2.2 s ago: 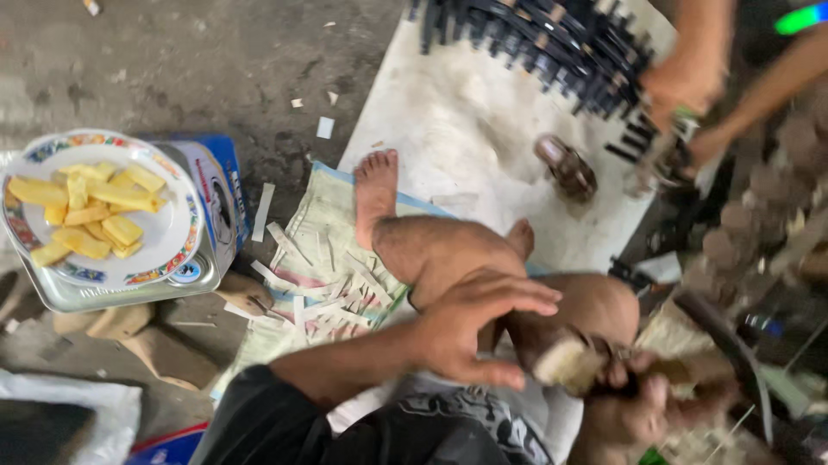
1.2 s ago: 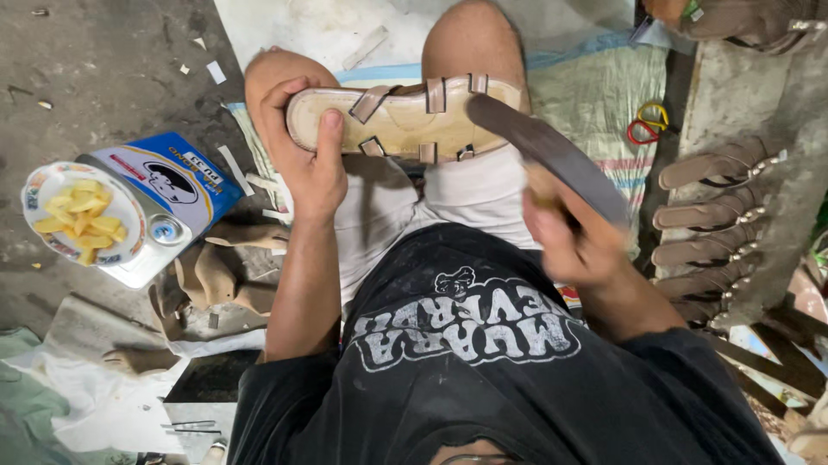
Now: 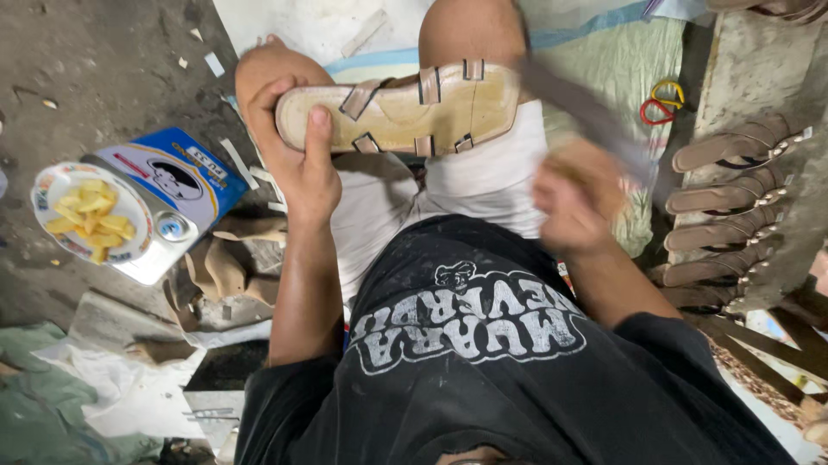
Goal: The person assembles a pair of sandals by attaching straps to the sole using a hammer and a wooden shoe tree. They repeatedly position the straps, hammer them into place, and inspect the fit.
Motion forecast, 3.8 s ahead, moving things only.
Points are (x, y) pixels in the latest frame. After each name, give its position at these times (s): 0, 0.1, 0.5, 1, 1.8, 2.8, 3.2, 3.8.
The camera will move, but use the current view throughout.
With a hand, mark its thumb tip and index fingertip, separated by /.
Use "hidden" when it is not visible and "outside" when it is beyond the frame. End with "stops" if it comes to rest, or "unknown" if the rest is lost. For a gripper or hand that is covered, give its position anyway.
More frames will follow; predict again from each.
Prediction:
cobbler's hammer: (589, 129) (523, 105) (562, 97) outside outside (358, 150) (437, 105) (475, 66)
brown strapped sandal: (399, 114) (395, 114) (401, 120) (482, 56) (532, 61) (359, 137) stops
dark wooden shoe last: hidden hidden hidden (398, 55) (456, 68) (293, 126) stops
white strip: hidden hidden hidden hidden (267, 160) (271, 201) (373, 181) (401, 163)
left hand: (317, 107)/(285, 81) (317, 112)/(286, 84) (320, 120)/(291, 91) (237, 145)/(233, 148) (289, 135)/(283, 142) (200, 190)/(195, 182) (282, 182)/(255, 168) (364, 181)/(353, 158)
right hand: (564, 176)/(562, 140) (549, 158)/(545, 118) (558, 147)/(579, 92) outside (625, 6)/outside (361, 229)/(355, 192) (416, 199)/(424, 157) (450, 157)/(467, 109)

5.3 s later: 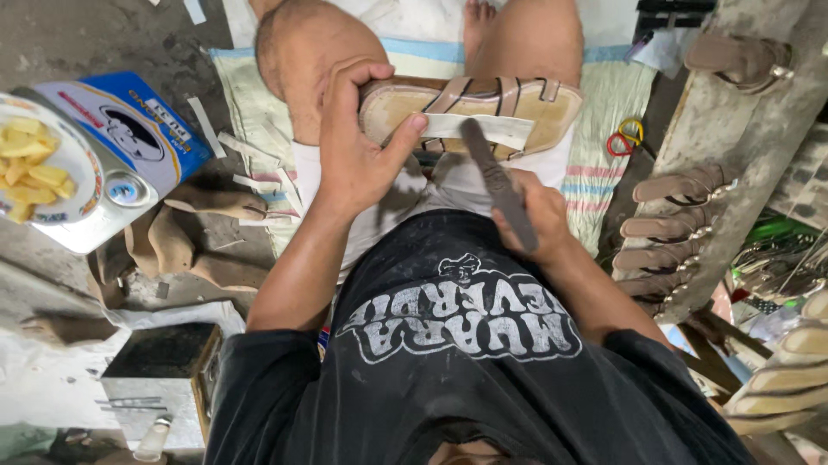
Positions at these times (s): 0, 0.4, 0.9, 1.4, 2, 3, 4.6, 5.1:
cobbler's hammer: (501, 185) (577, 234) (556, 158) (523, 146) hidden hidden hidden hidden
brown strapped sandal: (468, 114) (461, 119) (458, 116) (482, 150) (457, 112) (407, 92) hidden hidden
dark wooden shoe last: hidden hidden hidden hidden (501, 127) (480, 207) (494, 152) (499, 125)
white strip: (476, 129) (458, 125) (447, 124) hidden hidden hidden hidden hidden
left hand: (420, 119)/(382, 70) (404, 114)/(365, 70) (405, 127)/(372, 76) (471, 197)/(498, 100) (344, 133)/outside (197, 33)/outside (463, 198)/(456, 135) (464, 171)/(456, 117)
right hand: (500, 204)/(512, 179) (548, 210)/(533, 189) (554, 180)/(537, 177) (514, 138)/(520, 130) (501, 179)/(534, 116) (525, 163)/(544, 129) unknown

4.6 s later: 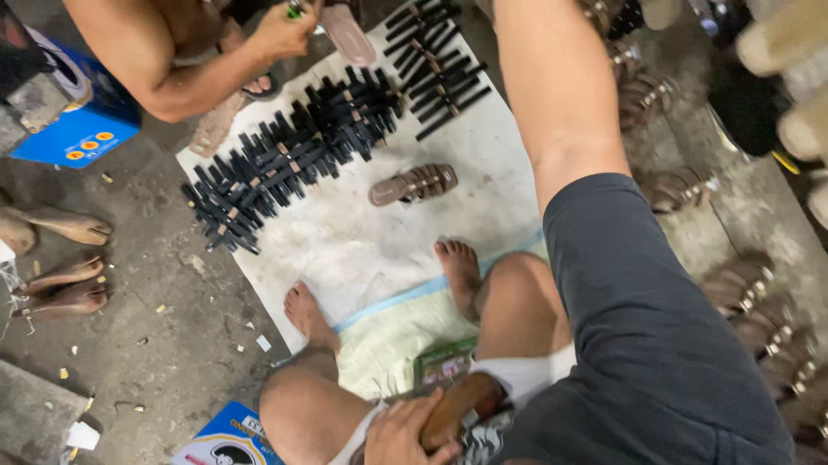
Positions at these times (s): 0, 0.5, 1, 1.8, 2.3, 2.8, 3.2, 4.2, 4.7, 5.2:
dark wooden shoe last: (462, 407) (464, 371) (464, 395) outside outside outside outside (188, 427) (211, 427) outside
tan sandal sole: hidden hidden hidden outside (315, 400) (332, 369) (335, 379) (247, 345) (261, 346) (284, 379)
left hand: (464, 450)/(439, 389) (461, 414)/(439, 365) (467, 424)/(446, 371) outside/(256, 447) (306, 448)/(334, 386) (328, 439)/(395, 397) (328, 449)/(396, 408) (257, 373)/(246, 355) (272, 372)/(259, 354) (314, 412)/(296, 379)

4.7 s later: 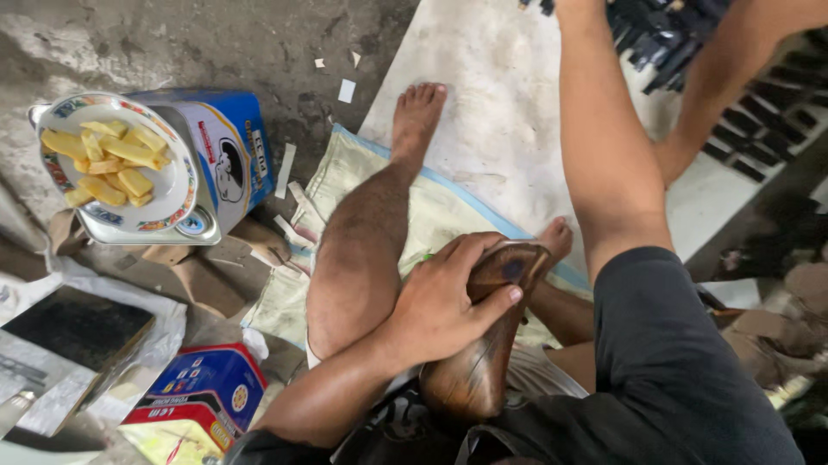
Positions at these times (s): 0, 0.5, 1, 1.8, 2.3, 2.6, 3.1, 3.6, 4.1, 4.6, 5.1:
dark wooden shoe last: (481, 333) (484, 428) (462, 456) outside outside outside outside outside outside outside outside
tan sandal sole: (520, 244) (514, 309) (507, 375) (541, 426) (543, 456) outside (544, 456) (527, 455) (496, 454) outside outside
studded three-band strap piece: hidden outside (593, 425) outside outside outside outside outside outside outside outside
left hand: (514, 292)/(497, 238) (526, 384)/(523, 322) (486, 422)/(483, 370) outside/(530, 413) outside/(540, 449) outside/(526, 445) outside/(528, 435) outside/(499, 437) outside/(467, 438) outside/(507, 464) outside

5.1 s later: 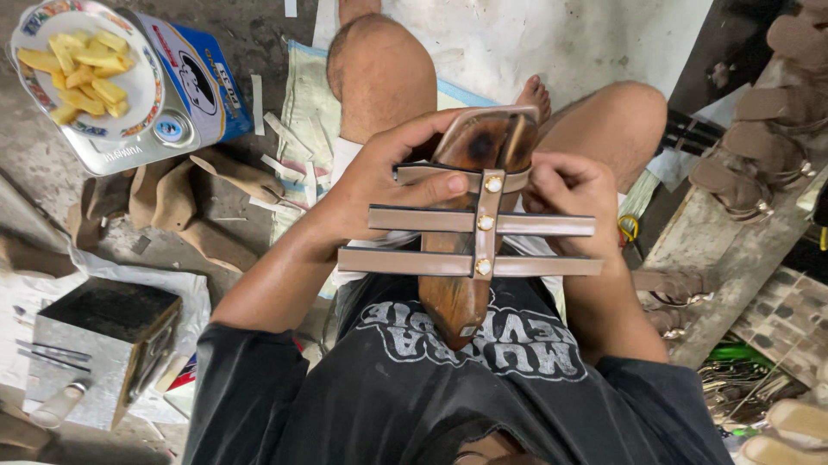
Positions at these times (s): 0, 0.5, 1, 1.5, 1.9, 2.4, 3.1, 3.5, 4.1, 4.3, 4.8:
dark wooden shoe last: (468, 226) (504, 255) (516, 261) (486, 257) (490, 204) (477, 197) (481, 201) (519, 212) (612, 264) (608, 266) (525, 209)
tan sandal sole: (492, 112) (542, 149) (504, 210) (494, 169) (527, 92) (506, 86) (508, 88) (558, 103) (600, 213) (605, 218) (569, 95)
studded three-band strap piece: (486, 223) (535, 256) (546, 269) (503, 270) (508, 193) (490, 200) (491, 208) (551, 212) (646, 243) (649, 251) (537, 215)
left hand: (466, 186)/(484, 123) (505, 218)/(471, 169) (478, 196)/(468, 196) (469, 216)/(541, 194) (463, 227)/(469, 193) (436, 229)/(452, 196) (447, 242)/(459, 190) (464, 232)/(453, 225) (481, 251)/(479, 254) (480, 260)/(480, 252) (459, 237)/(504, 185)
right hand: (541, 167)/(527, 160) (602, 188)/(579, 134) (624, 201)/(607, 153) (543, 201)/(527, 163) (558, 125)/(554, 72) (529, 257)/(541, 243) (519, 246)/(518, 249) (552, 255)/(543, 243) (582, 231)/(568, 231) (574, 227)/(563, 227) (546, 255)/(553, 251)

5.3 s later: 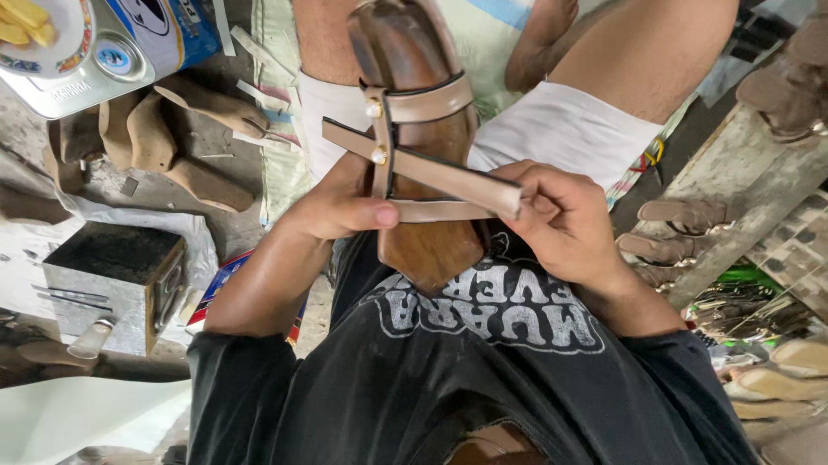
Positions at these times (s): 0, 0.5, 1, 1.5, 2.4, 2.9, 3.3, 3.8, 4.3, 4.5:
dark wooden shoe last: (420, 149) (401, 186) (424, 185) (501, 153) (544, 205) (478, 130) (430, 151) (411, 157) hidden hidden
tan sandal sole: (450, 65) (425, 132) (450, 150) (533, 5) (580, 88) outside (473, 80) (461, 178) (494, 47) (501, 30)
studded three-band strap piece: (386, 155) (363, 188) (394, 240) (504, 175) (571, 216) (469, 125) (402, 151) (405, 124) (532, 22) (544, 1)
left hand: (392, 214)/(428, 149) (365, 243)/(427, 168) (391, 295)/(452, 198) (459, 187)/(463, 110) (456, 171)/(580, 171) (501, 171)/(473, 32) (417, 187)/(424, 38) (405, 234)/(475, 38) (412, 51)/outside outside
right hand: (503, 206)/(502, 198) (484, 223)/(494, 227) (449, 229)/(420, 147) (596, 177)/(591, 162) (607, 177)/(611, 98) (544, 156)/(557, 153) (500, 176)/(501, 166) (486, 245)/(447, 133) (559, 118)/(549, 110) (592, 86)/(591, 86)

